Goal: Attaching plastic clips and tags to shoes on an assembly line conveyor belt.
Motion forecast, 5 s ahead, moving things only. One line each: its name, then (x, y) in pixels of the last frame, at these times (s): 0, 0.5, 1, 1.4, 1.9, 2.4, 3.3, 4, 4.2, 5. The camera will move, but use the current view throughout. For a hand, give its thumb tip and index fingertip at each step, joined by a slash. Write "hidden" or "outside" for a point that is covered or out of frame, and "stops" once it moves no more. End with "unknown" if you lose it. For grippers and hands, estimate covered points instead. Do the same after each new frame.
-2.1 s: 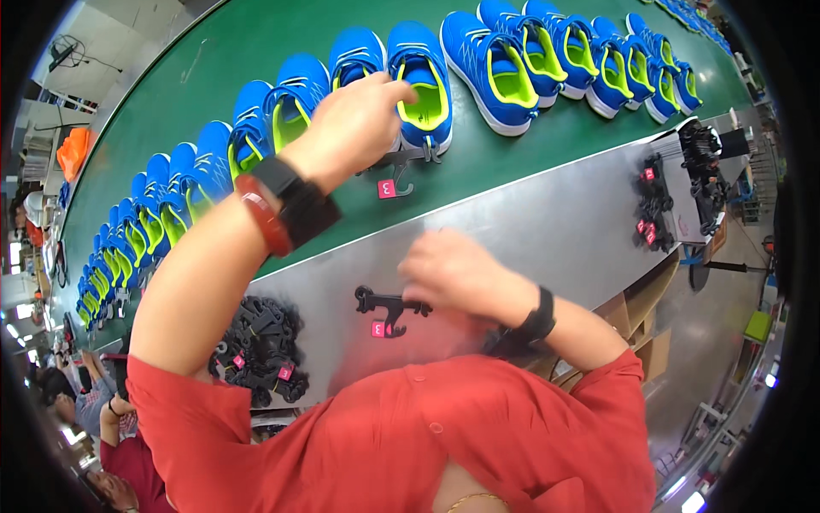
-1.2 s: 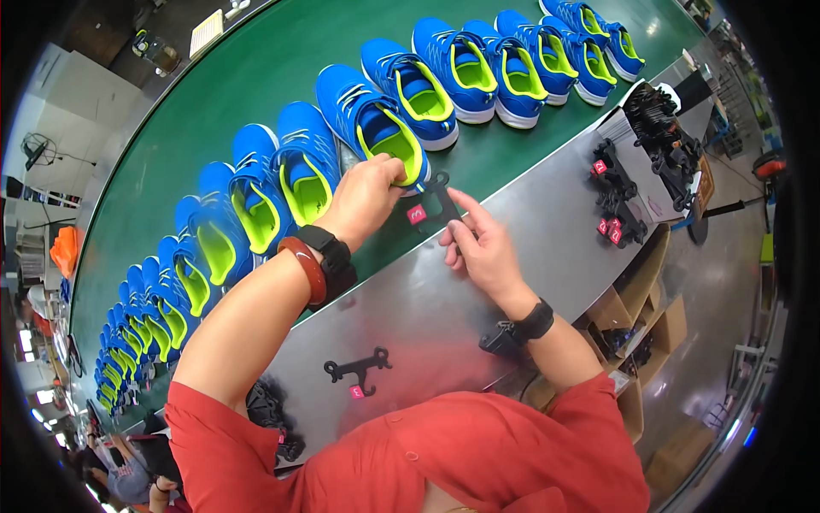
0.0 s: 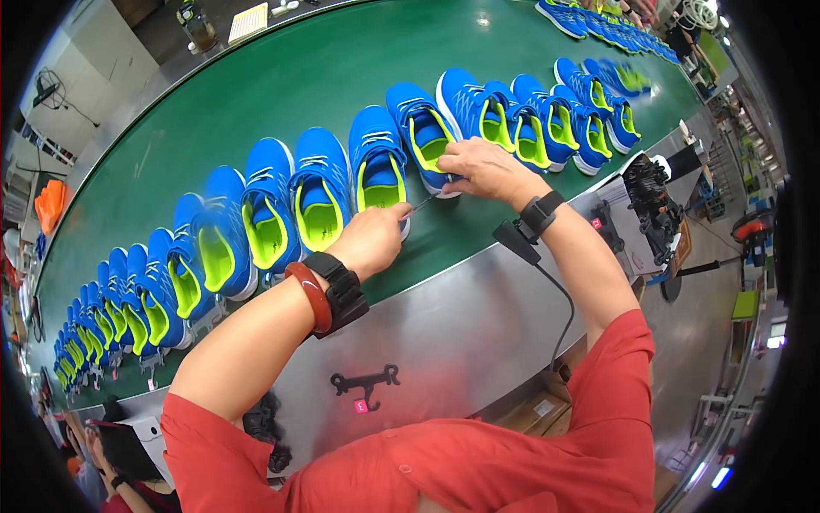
blue sneaker with lime lining: (379, 167) (380, 166) (375, 161) (360, 143) (350, 167) stops
blue sneaker with lime lining: (423, 135) (425, 131) (423, 149) (418, 150) (401, 156) stops
blue sneaker with lime lining: (477, 113) (477, 113) (477, 113) (477, 113) (465, 127) (467, 122) (451, 126) (447, 129) (447, 128) (436, 138)
blue sneaker with lime lining: (518, 128) (518, 128) (518, 128) (518, 128) (518, 128) (518, 128) (503, 145) (500, 124) (501, 124) (476, 138)
black plastic hanger clip with pink tag: (420, 205) (419, 205) (420, 226) (397, 245) stops
black plastic hanger clip with pink tag: (365, 382) (365, 382) (365, 382) (401, 373) (531, 196) (504, 184) (491, 174) (484, 173) (481, 173) (469, 190)
left hand: (397, 226)/(407, 210) (394, 226)/(405, 212) (382, 248)/(418, 206) (424, 164)/(439, 152) (452, 163)/(456, 156) (453, 176)/(482, 156) (451, 187)/(472, 176) (454, 185)/(461, 185) (453, 183)/(465, 180) (196, 303)/(200, 279)
right hand: (449, 190)/(450, 171) (448, 198)/(445, 185) (458, 197)/(447, 166) (396, 373)/(397, 364) (505, 221)/(503, 198) (494, 190)/(481, 189) (516, 195)/(525, 180) (504, 182)/(512, 168) (497, 181)/(498, 168) (505, 235)/(502, 228)

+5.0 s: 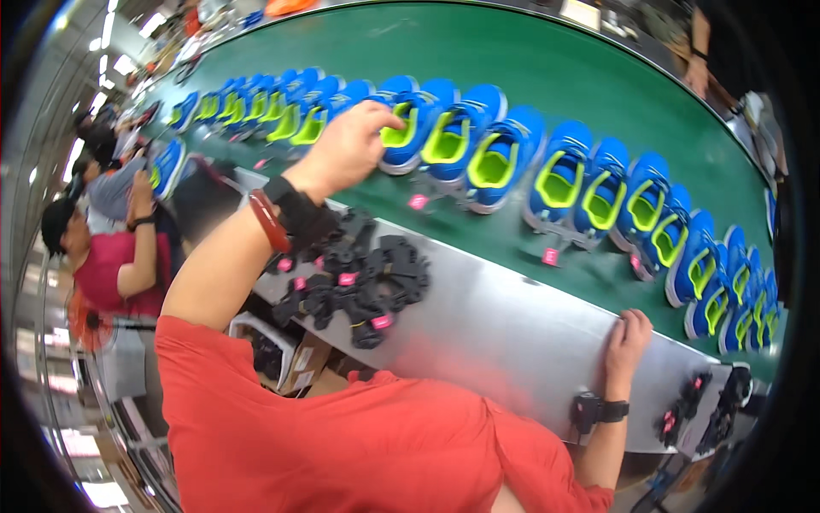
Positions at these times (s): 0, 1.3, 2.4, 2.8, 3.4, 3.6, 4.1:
blue sneaker with lime lining: (712, 292) (712, 292) (706, 283) (708, 264) stops
black plastic hanger clip with pink tag: hidden hidden hidden hidden (591, 361) (591, 362) (661, 331)
stack of black hanger clips with pink tags: hidden (279, 216) (594, 359) stops
left hand: (373, 136)/(394, 124) (282, 200)/(284, 186) (657, 296)/(687, 283) (672, 282)/(688, 269) (670, 271)/(682, 263) (673, 281)/(680, 273) (662, 290)/(666, 287)
right hand: (623, 324)/(626, 316) (633, 325)/(636, 318) (678, 313)/(699, 308) (685, 297)/(702, 291) (586, 381)/(600, 361) (590, 375)/(604, 359) (669, 331)/(665, 329)

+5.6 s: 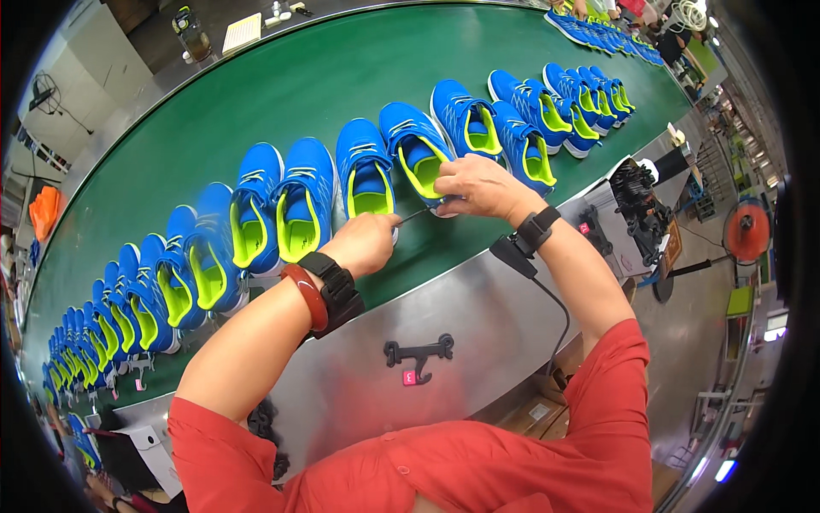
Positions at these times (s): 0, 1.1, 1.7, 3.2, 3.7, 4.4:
blue sneaker with lime lining: (465, 123) (465, 123) (468, 133) (444, 149) (440, 151) (429, 142)
blue sneaker with lime lining: (524, 147) (524, 147) (524, 147) (514, 156) (508, 142) (490, 137)
black plastic hanger clip with pink tag: (415, 214) (412, 239) (384, 275) stops
black plastic hanger clip with pink tag: hidden hidden (457, 332) (508, 187) (502, 184) (514, 199)
left hand: (381, 238)/(397, 224) (360, 262)/(401, 225) (455, 171)/(469, 151) (450, 204)/(462, 198) (450, 204)/(459, 201) (442, 180)/(460, 174)
right hand: (442, 213)/(451, 196) (443, 214)/(436, 188) (448, 348)/(452, 334) (513, 207)/(519, 193) (506, 199)/(510, 186) (513, 205)/(513, 185)

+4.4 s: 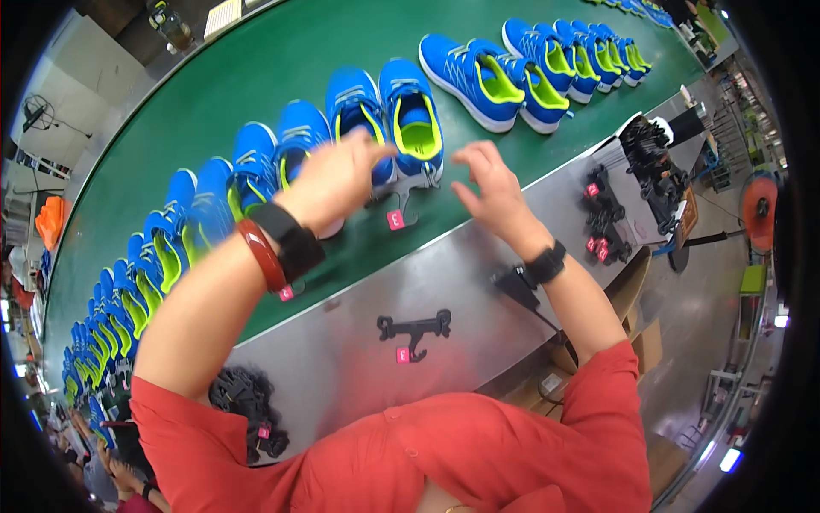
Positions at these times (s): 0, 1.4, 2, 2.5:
blue sneaker with lime lining: (357, 119) (319, 138) stops
blue sneaker with lime lining: (471, 82) (459, 81) (447, 84) (430, 89)
blue sneaker with lime lining: (525, 87) (525, 87) (514, 85) (487, 92)
black plastic hanger clip with pink tag: hidden (496, 159) (473, 140) (474, 142)
left hand: (358, 169)/(387, 156) (474, 130)/(470, 117) (448, 146)/(472, 128) (434, 152)/(456, 143)
right hand: (460, 188)/(457, 164) (514, 159)/(503, 146) (535, 125)/(533, 106) (500, 145)/(501, 130)

